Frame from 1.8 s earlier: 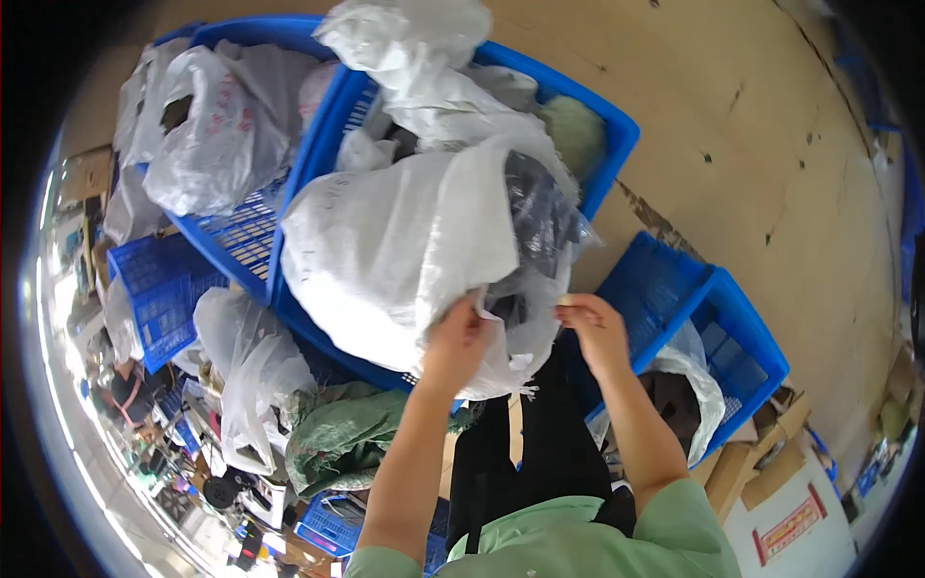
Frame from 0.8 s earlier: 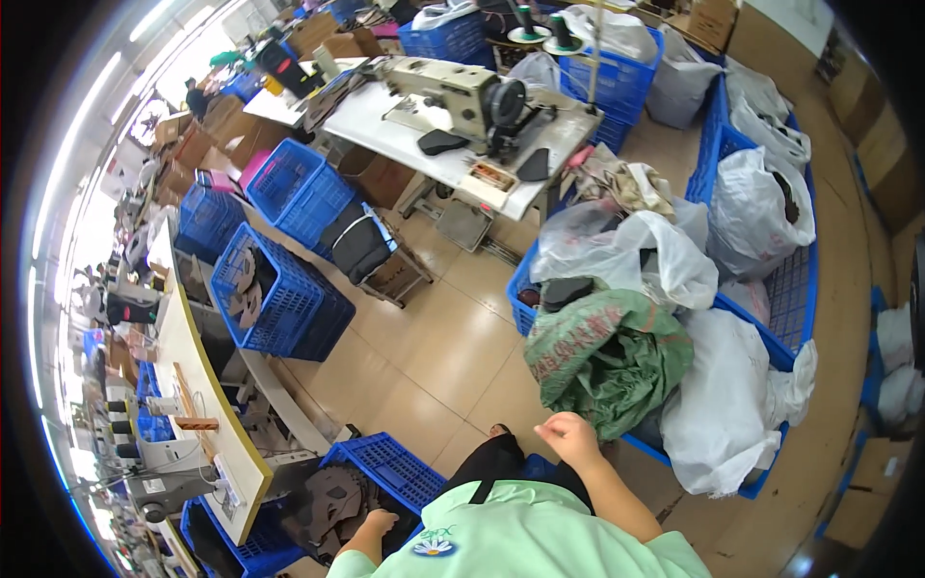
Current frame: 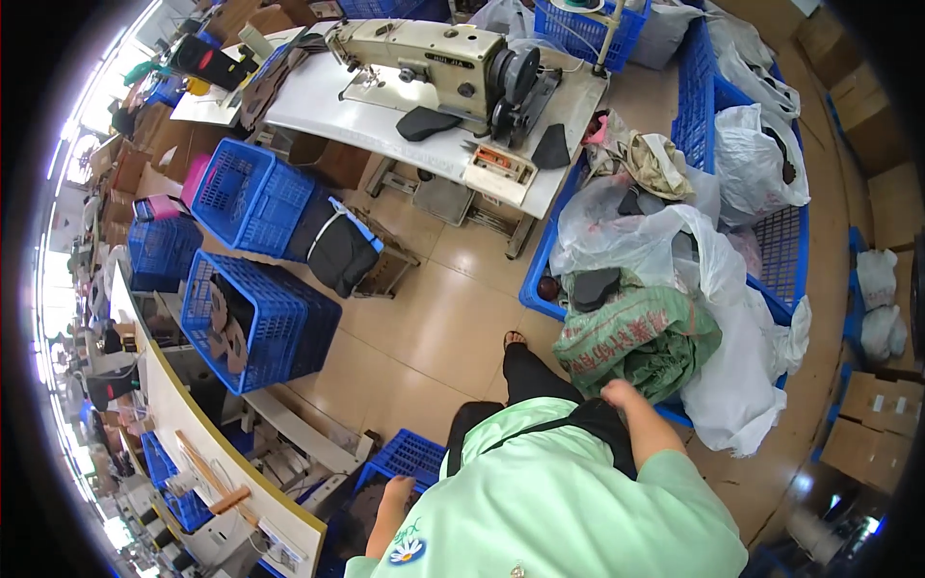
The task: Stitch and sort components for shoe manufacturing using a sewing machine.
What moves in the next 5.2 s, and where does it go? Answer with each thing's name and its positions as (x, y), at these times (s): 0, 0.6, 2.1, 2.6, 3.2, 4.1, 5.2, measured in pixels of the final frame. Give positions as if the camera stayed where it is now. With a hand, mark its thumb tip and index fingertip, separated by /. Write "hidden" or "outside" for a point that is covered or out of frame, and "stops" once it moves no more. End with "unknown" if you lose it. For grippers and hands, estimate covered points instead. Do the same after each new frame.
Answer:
stool with black cushion: (348, 253) (348, 253) (348, 253) (328, 236) hidden hidden hidden
brown shoe upper panel: (272, 78) (272, 78) (272, 78) (272, 78) (271, 77) (301, 89) (334, 136)
left hand: (413, 478)/(413, 479) (332, 420)/(332, 424) (319, 262)/(315, 256) (312, 212)/(309, 208) (269, 111)/(265, 89) (305, 130)/(308, 124) (343, 108)/(351, 94)
right hand: (597, 393)/(602, 397) (519, 329)/(523, 337) (457, 221)/(459, 215) (386, 202)/(389, 202) (386, 200)/(393, 198) (307, 150)/(317, 135) (370, 129)/(384, 114)

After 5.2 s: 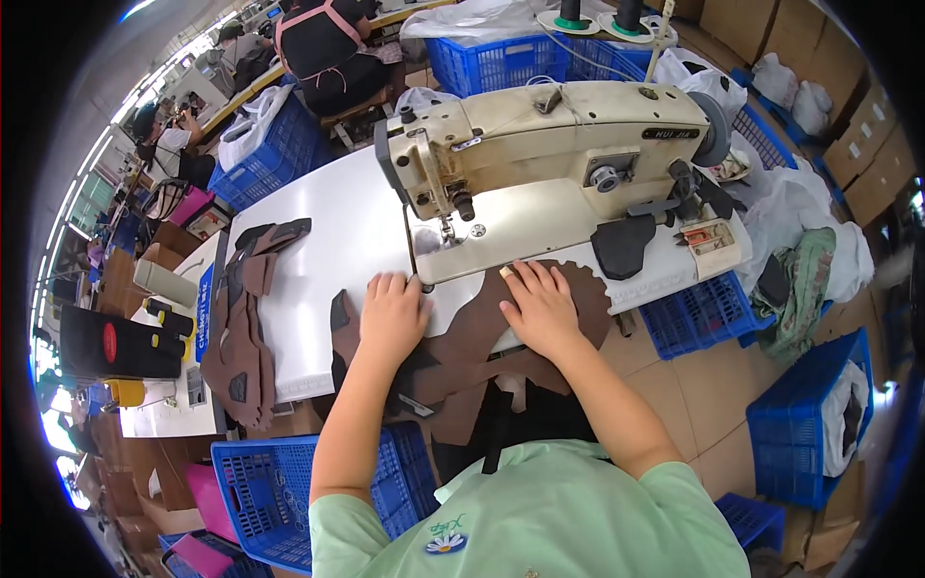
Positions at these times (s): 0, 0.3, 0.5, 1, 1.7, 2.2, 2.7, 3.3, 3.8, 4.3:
brown shoe upper panel: (460, 351) (466, 346) (467, 343) (482, 328) (482, 321) (464, 325) (444, 306) (442, 301) stops
small black fabric patch: (622, 246) (622, 246) (622, 246) (625, 241) (602, 257) (412, 317) (430, 271) (433, 266) (429, 262) (426, 258)
left hand: (430, 302)/(420, 274) (464, 277)/(454, 245) (441, 273)/(418, 242) (615, 273)/(605, 243) (596, 290)/(595, 247) (417, 359)/(407, 308) (422, 311)/(427, 271) (433, 297)/(443, 263) (427, 295)/(437, 261) (425, 289)/(432, 254)
right hand: (507, 305)/(510, 272) (502, 309)/(504, 275) (501, 303)/(504, 268) (489, 295)/(494, 261) (491, 300)/(498, 266) (495, 299)/(496, 265) (485, 268)/(485, 239) (486, 267)/(485, 240) (479, 265)/(480, 244) (475, 258)/(478, 243)

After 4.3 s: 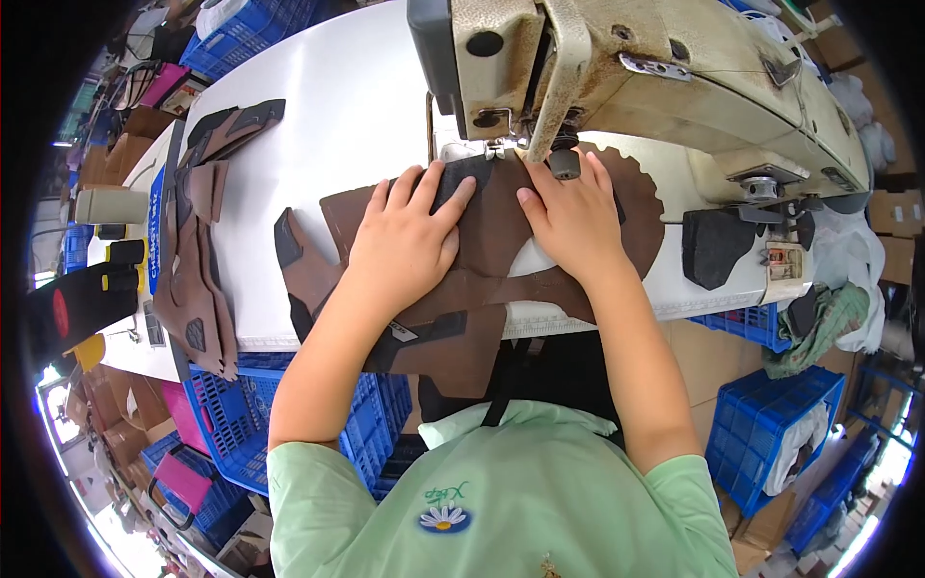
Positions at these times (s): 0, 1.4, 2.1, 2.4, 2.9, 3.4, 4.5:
brown shoe upper panel: (474, 267) (476, 257) (471, 262) (478, 261) (481, 256) (489, 253) (505, 246)
right hand: (527, 194)/(535, 172) (529, 195)/(543, 189) (530, 194)/(532, 162) (529, 198)/(536, 167) (520, 206)/(539, 178) (525, 207)/(540, 163) (533, 211)/(527, 175)

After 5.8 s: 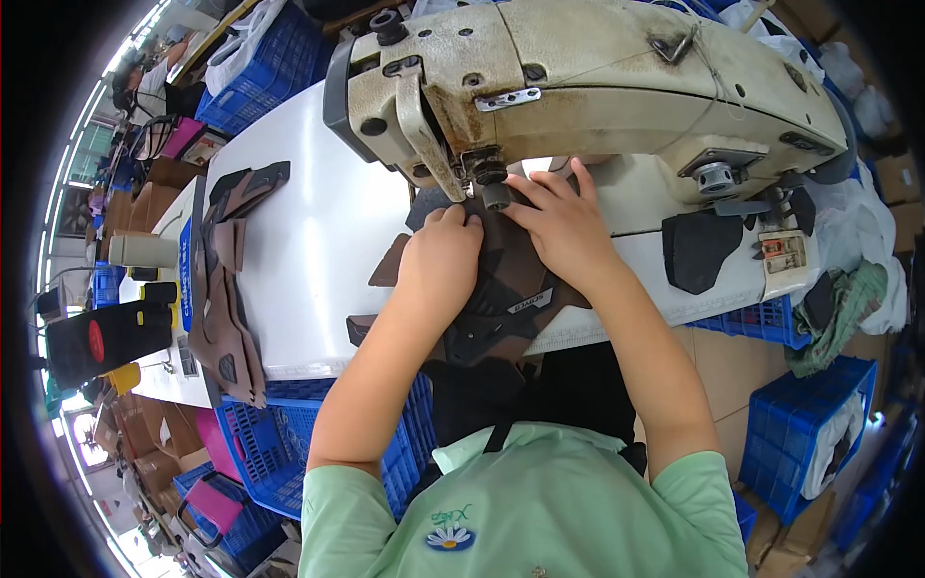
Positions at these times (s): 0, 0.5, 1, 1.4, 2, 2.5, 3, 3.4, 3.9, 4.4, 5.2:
brown shoe upper panel: (510, 260) (509, 264) (505, 267) (504, 269) (477, 258) (473, 248) (469, 247) (506, 247) (514, 249) (515, 254) (514, 222)
small black fabric patch: (435, 210) (437, 212) (439, 217) (438, 215) (431, 191) (430, 180) (430, 181) (429, 196) (428, 200) (424, 197) (442, 200)
left hand: (470, 238)/(474, 223) (461, 245)/(471, 224) (479, 261)/(473, 236) (482, 262)/(472, 236) (446, 233)/(450, 217) (442, 219)/(445, 206) (445, 224)/(441, 211) (495, 238)/(468, 221) (498, 236)/(471, 227) (491, 234)/(468, 231) (449, 216)/(447, 180)
right hand: (531, 223)/(505, 206) (530, 222)/(506, 206) (524, 235)/(509, 214) (522, 245)/(515, 215) (498, 236)/(504, 210) (492, 229)/(498, 201) (489, 230)/(500, 205) (507, 214)/(508, 186) (507, 209)/(508, 186) (511, 209)/(509, 191) (450, 274)/(454, 247)

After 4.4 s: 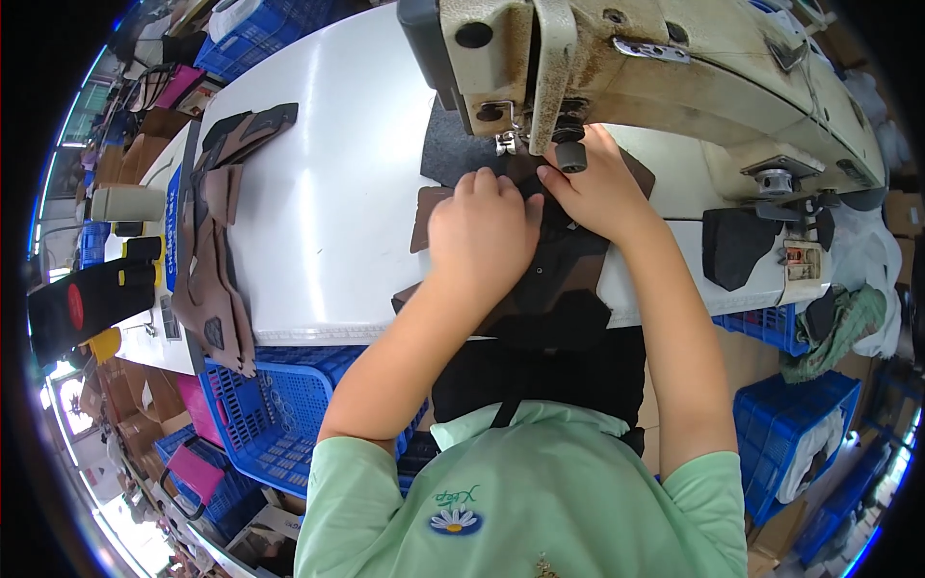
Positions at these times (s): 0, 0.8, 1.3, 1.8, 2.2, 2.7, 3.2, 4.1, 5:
brown shoe upper panel: (549, 224) (553, 190) (546, 189) (542, 184) (538, 178) (539, 159) (539, 156) (527, 162) (533, 170)
small black fabric patch: (457, 150) (472, 156) (475, 158) (473, 155) (475, 149) (477, 134) (477, 135) (469, 149) (485, 165)
left hand: (528, 200)/(502, 193) (479, 175)/(479, 135) (487, 176)/(482, 132) (478, 168)/(476, 126) (478, 163)/(474, 121) (479, 147)/(469, 109) (478, 154)/(463, 122) (477, 165)/(464, 129) (488, 158)/(483, 131)
right hand: (549, 175)/(548, 155) (479, 239)/(487, 209) (487, 237)/(491, 204) (485, 237)/(489, 202) (485, 232)/(488, 196) (481, 210)/(488, 174) (505, 208)/(499, 174) (535, 213)/(516, 188) (505, 234)/(494, 208)

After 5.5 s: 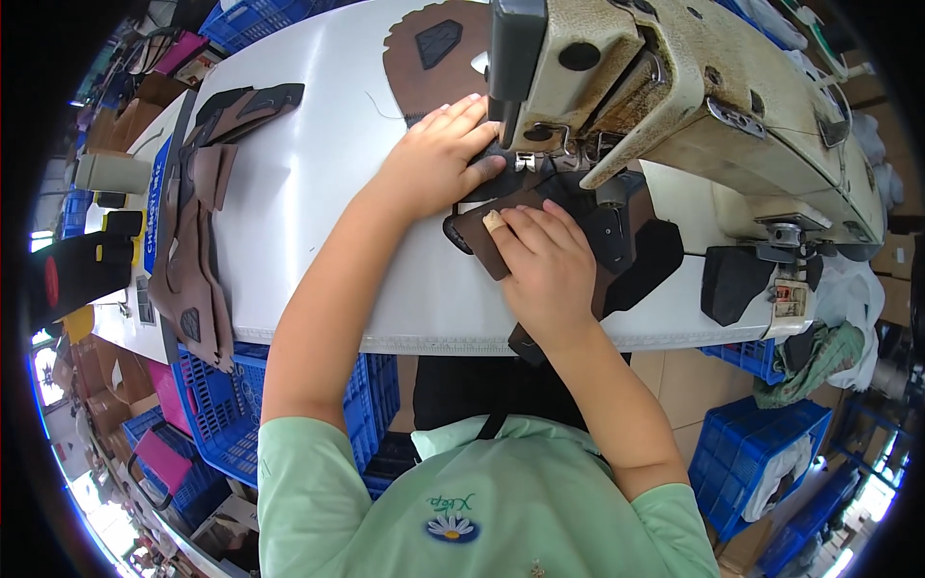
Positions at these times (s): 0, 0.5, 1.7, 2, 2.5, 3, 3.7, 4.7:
brown shoe upper panel: (546, 185) (548, 185) (544, 167) (540, 167) (520, 178) (507, 146) (473, 148) (481, 151)
small black fabric patch: (491, 173) (494, 174) (486, 159) (484, 160) (471, 179) (469, 167) (482, 194) (486, 188)
left hand: (499, 165)/(493, 135) (500, 164)/(494, 135) (495, 138)/(497, 109) (487, 142)/(496, 112) (462, 207)/(462, 141) (424, 162)/(458, 138) (429, 218)/(457, 175) (457, 216)/(501, 192)
right hand: (510, 247)/(500, 219) (516, 252)/(505, 224) (517, 229)/(501, 199) (517, 229)/(504, 199) (550, 241)/(536, 206) (544, 246)/(528, 212) (563, 230)/(549, 208) (557, 235)/(544, 213)

